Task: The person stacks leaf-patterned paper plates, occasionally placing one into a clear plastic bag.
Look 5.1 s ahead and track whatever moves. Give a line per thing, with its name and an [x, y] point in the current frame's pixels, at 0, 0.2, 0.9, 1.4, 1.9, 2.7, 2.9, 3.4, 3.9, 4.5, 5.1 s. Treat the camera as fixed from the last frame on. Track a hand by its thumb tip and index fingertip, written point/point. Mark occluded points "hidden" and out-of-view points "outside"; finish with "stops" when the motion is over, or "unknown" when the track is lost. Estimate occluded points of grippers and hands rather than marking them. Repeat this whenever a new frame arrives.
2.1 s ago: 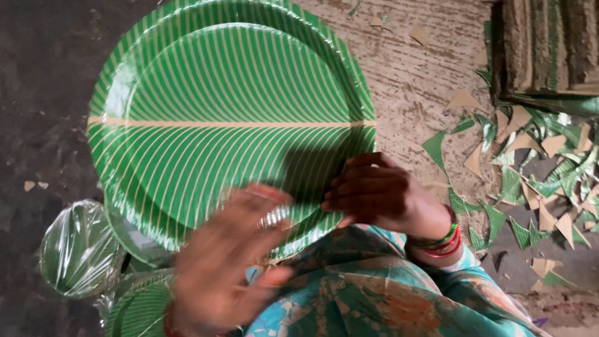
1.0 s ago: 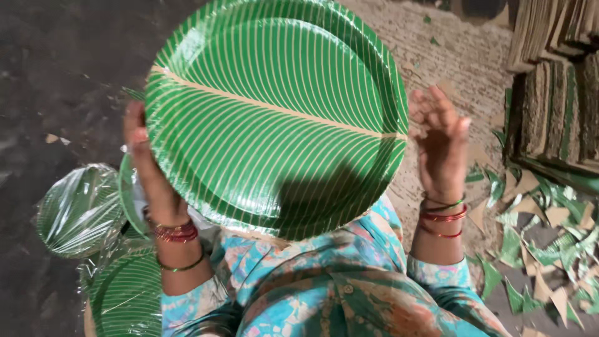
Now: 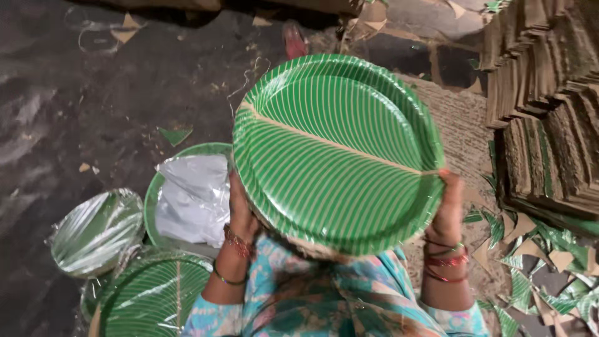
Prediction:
stack of green leaf-patterned paper plates: [337, 157] [319, 150] [325, 156] [335, 136] [327, 151] [325, 147] [328, 143] [341, 143] [337, 152] [324, 149] [342, 148]
green leaf-patterned paper plate: [337, 152] [319, 143] [325, 151] [336, 130] [328, 146] [327, 139] [329, 134] [341, 134] [474, 141] [432, 217] hidden
left hand: [235, 168]/[254, 157] [240, 168]/[255, 159] [226, 152]/[228, 137] [283, 156]/[278, 136] [250, 102]/[260, 115] [242, 138]/[256, 132] [255, 169]/[247, 149] [306, 189]/[260, 152] [285, 204]/[279, 176] [278, 186]/[266, 171] [295, 201]/[259, 161]
right hand: [445, 166]/[424, 167] [412, 163]/[400, 144] [404, 185]/[418, 154] [368, 212]/[362, 195] [366, 226]/[361, 206] [375, 199]/[375, 199] [363, 217]/[357, 206] [344, 196]/[353, 203] [535, 203]/[527, 199] [414, 231]/[418, 229] [365, 212]/[368, 191]

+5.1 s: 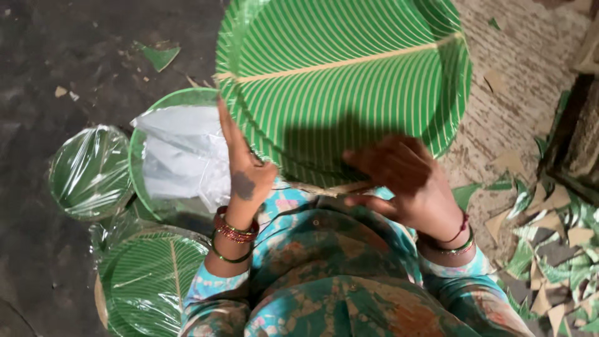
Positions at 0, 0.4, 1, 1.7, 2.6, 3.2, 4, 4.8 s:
stack of green leaf-patterned paper plates: [343, 80] [334, 78] [327, 75] [327, 71] [330, 74] [320, 78] [322, 76] [323, 69]
green leaf-patterned paper plate: [343, 67] [333, 65] [398, 98] [430, 114] [393, 171] hidden hidden hidden
green leaf-patterned paper plate: hidden hidden [327, 69] [323, 73] [327, 67] [322, 62] [508, 64] [436, 129]
left hand: [277, 147]/[224, 94] [284, 138]/[238, 100] [298, 165]/[310, 156] [327, 198]/[322, 171] [340, 158]/[317, 159] [332, 156]/[328, 134] [335, 186]/[329, 168] [334, 184]/[323, 170]
right hand: [365, 176]/[373, 148] [403, 177]/[425, 144] unknown

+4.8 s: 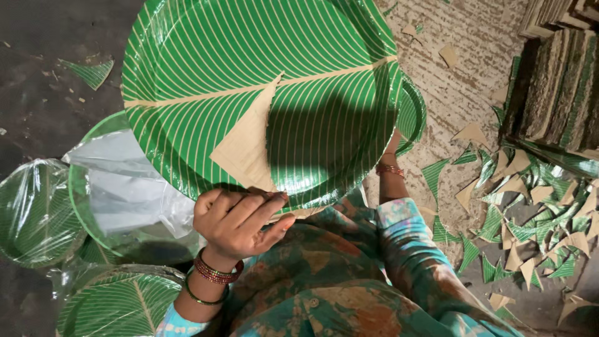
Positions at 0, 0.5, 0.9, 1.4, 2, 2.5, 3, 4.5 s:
stack of green leaf-patterned paper plates: [261, 89] [278, 96] [267, 92] [252, 105] [273, 92] [272, 82] [279, 77] [272, 84]
green leaf-patterned paper plate: [402, 114] [393, 147] [393, 147] [393, 147] [393, 147] [393, 147] hidden hidden
green leaf-patterned paper plate: [261, 86] [276, 90] [265, 88] [249, 97] [269, 72] [468, 67] [416, 113] hidden
tan triangular paper scrap: [248, 142] [253, 157] [382, 119] hidden hidden hidden hidden hidden
green triangular paper scrap: hidden hidden hidden hidden hidden [292, 102] [292, 102] [281, 87]
left hand: [293, 211]/[280, 196] [303, 211]/[298, 198] [298, 206]/[287, 192] [281, 196]/[263, 211] [313, 198]/[310, 187] [311, 197]/[304, 180] [298, 193]/[298, 180] [305, 180]/[287, 180]
right hand: [382, 115]/[378, 109] [285, 168]/[266, 116] [377, 107]/[376, 102] [394, 179]/[405, 156] [348, 155]/[343, 154] [496, 90]/[509, 93] [376, 132]/[386, 124] [331, 116]/[325, 87]

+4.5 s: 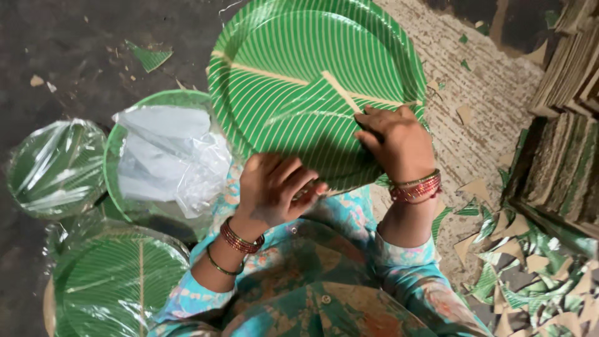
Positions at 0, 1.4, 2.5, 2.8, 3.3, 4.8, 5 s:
stack of green leaf-patterned paper plates: [316, 92] [311, 103] [322, 88] [318, 84] [314, 95] [320, 104] [322, 102]
green leaf-patterned paper plate: [316, 86] [325, 75] [407, 161] [412, 152] hidden [413, 169] [413, 169]
green leaf-patterned paper plate: hidden [254, 131] [328, 81] [324, 77] [316, 88] [457, 92] [521, 123]
left hand: [322, 182]/[307, 178] [323, 195]/[321, 181] [317, 187]/[313, 176] [312, 190]/[310, 178] [317, 192]/[310, 176] [326, 206]/[330, 192] [326, 203]/[330, 188]
right hand: [356, 135]/[357, 108] [375, 154]/[371, 160] [383, 184]/[385, 187] [382, 181]/[383, 182] [392, 147]/[393, 141] [542, 180]/[528, 169] [575, 192]/[566, 183]

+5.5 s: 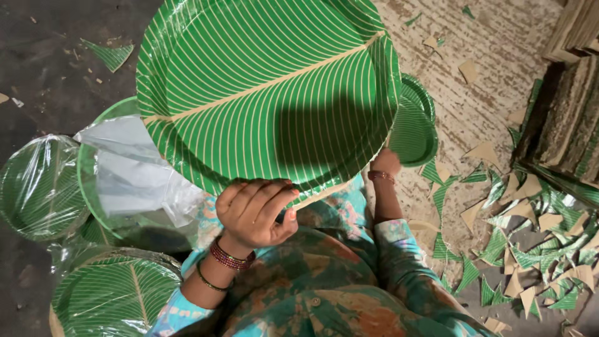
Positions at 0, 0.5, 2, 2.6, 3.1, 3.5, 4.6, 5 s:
stack of green leaf-patterned paper plates: [268, 84] [274, 82] [261, 106] [279, 100] [268, 87] [266, 85] [263, 88] [264, 97]
green leaf-patterned paper plate: [406, 133] [409, 122] [394, 163] [394, 163] hidden hidden hidden hidden
green leaf-patterned paper plate: [268, 81] [275, 74] [202, 174] [270, 102] [446, 99] [408, 108] [342, 219] [342, 219]
green leaf-patterned paper plate: hidden hidden hidden [226, 121] [268, 87] [267, 84] [261, 85] [261, 91]
left hand: [293, 201]/[293, 188] [294, 201]/[295, 187] [287, 186]/[294, 179] [325, 194]/[310, 177] [300, 180]/[279, 191] [320, 205]/[285, 184] [305, 199]/[281, 195] [306, 195]/[292, 196]
right hand: [382, 153]/[385, 152] [374, 148]/[370, 152] [308, 200]/[309, 189] [427, 123]/[418, 115] [499, 134]/[483, 129] [400, 135]/[400, 132] [388, 131]/[388, 121] [344, 163]/[330, 157]

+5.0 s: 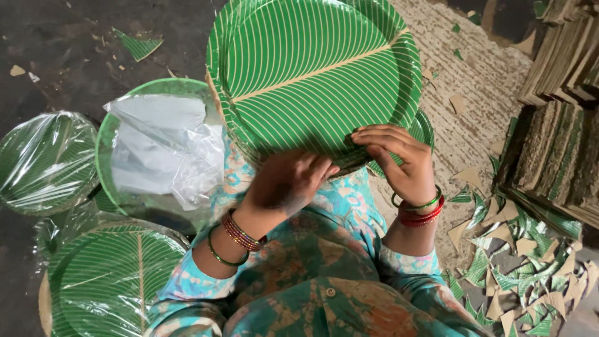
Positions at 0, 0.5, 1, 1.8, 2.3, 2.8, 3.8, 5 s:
stack of green leaf-patterned paper plates: [313, 79] [317, 77] [319, 77] [322, 68] [322, 63] [325, 62] [334, 75] [332, 81]
green leaf-patterned paper plate: [313, 72] [317, 71] [327, 56] [408, 143] [406, 143] [430, 124] stops
green leaf-patterned paper plate: hidden hidden [256, 108] [324, 64] [325, 59] [327, 58] [388, 40] [348, 51]
left hand: [333, 172]/[319, 172] [326, 158]/[347, 134] [324, 174]/[341, 157] [343, 172]/[328, 154] [343, 168]/[327, 151] [342, 173]/[327, 157] [345, 162]/[342, 142] [326, 139]/[313, 113]
right hand: [371, 148]/[361, 139] [361, 154]/[354, 152] [387, 128]/[379, 127] [420, 154]/[421, 156] [374, 175]/[376, 176] [410, 119]/[410, 111] [431, 109]/[421, 109] [352, 148]/[355, 131]

